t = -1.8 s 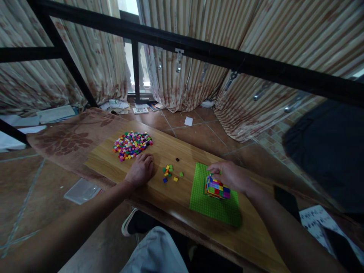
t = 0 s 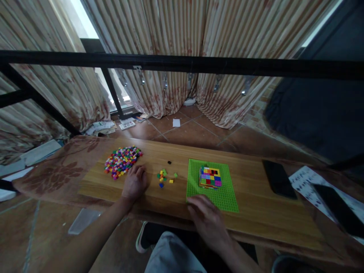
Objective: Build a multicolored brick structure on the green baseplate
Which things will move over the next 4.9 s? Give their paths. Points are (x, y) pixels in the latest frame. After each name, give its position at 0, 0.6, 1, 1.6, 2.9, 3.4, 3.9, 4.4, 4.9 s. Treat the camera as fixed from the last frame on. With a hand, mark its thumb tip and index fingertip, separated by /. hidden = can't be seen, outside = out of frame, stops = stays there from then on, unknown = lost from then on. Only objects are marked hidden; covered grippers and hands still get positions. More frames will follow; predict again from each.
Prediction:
yellow brick: (171, 180) (171, 180) (171, 184) (217, 173) (205, 168) stops
right hand: (192, 208)/(185, 201) (175, 183)/(171, 179) (172, 185)/(168, 187) (214, 177)/(215, 170) (203, 171)/(203, 166) (207, 166)/(205, 165) (205, 168)/(204, 167) (204, 169)/(204, 168) (204, 168)/(204, 171)

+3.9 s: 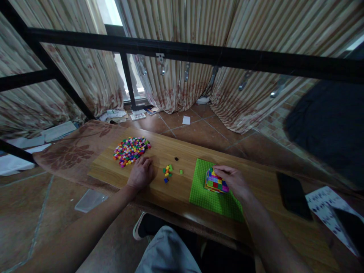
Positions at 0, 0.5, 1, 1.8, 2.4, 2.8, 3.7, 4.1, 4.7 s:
lime green brick: (181, 171) (181, 171) (181, 171) (181, 171) (181, 171) (181, 171) (181, 171) (181, 173) (182, 196)
right hand: (213, 169)/(212, 168) (213, 171)/(212, 170) (212, 170)/(212, 173) (212, 174)/(209, 171) (212, 173)/(209, 172) (211, 173)/(209, 173) (210, 172)/(208, 165) (182, 177)/(180, 171) (181, 198)/(182, 199)

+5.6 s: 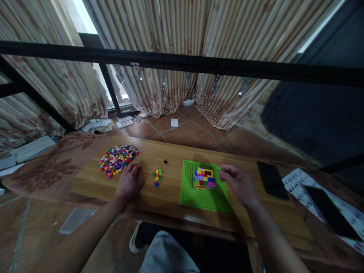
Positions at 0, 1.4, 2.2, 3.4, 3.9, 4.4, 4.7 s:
lime green brick: (220, 169) (199, 168) stops
blue brick: (156, 184) (156, 184) (156, 184) (189, 195) (209, 169) (202, 169) (205, 168)
right hand: (219, 172)/(219, 168) (200, 171)/(197, 171) (201, 172)/(199, 168) (187, 199)/(186, 194) (208, 171)/(205, 167) (203, 173)/(198, 169) (206, 171)/(202, 166)

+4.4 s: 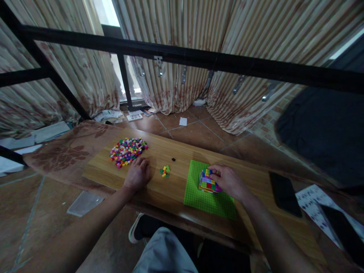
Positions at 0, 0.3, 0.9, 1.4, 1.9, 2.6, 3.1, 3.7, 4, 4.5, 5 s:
yellow brick: (163, 174) (163, 174) (163, 174) (163, 174) (163, 174) (163, 174) (163, 174) (162, 179) (183, 188) (212, 173) (209, 173)
right hand: (211, 175)/(206, 171) (215, 174)/(211, 168) (212, 170)/(209, 174) (207, 171)/(207, 174) (206, 170)/(204, 173) (210, 166)/(208, 169) (168, 182)/(166, 179) (163, 180)/(163, 180) (184, 191)/(184, 187) (213, 175)/(212, 172) (208, 174)/(208, 173)

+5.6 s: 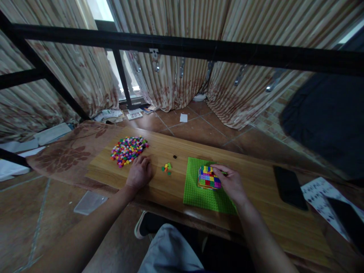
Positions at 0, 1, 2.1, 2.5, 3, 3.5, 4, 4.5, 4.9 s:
orange brick: (166, 168) (166, 168) (166, 168) (166, 168) (162, 170) (172, 190) (226, 198) (232, 173) (213, 168)
right hand: (213, 168)/(210, 167) (210, 168)/(209, 168) (172, 173)/(169, 171) (165, 171)/(165, 171) (161, 171)/(161, 173) (173, 192)/(165, 186) (224, 201)/(220, 192) (230, 176)/(228, 171) (215, 170)/(211, 167)

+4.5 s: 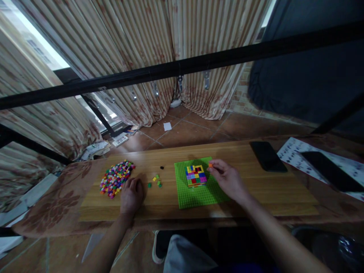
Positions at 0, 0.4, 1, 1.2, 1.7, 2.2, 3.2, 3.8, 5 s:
orange brick: (210, 165) (196, 167) stops
small green brick: (159, 183) (159, 183) (159, 183) (159, 183) (159, 183) (159, 183) (173, 189) (201, 166) (197, 166)
right hand: (210, 169)/(208, 164) (198, 168)/(194, 167) (195, 171)/(193, 169) (195, 171)/(194, 169) (197, 167)/(196, 162) (166, 195)/(163, 196) (174, 187)/(171, 186) (201, 168)/(200, 165) (196, 170)/(196, 169)

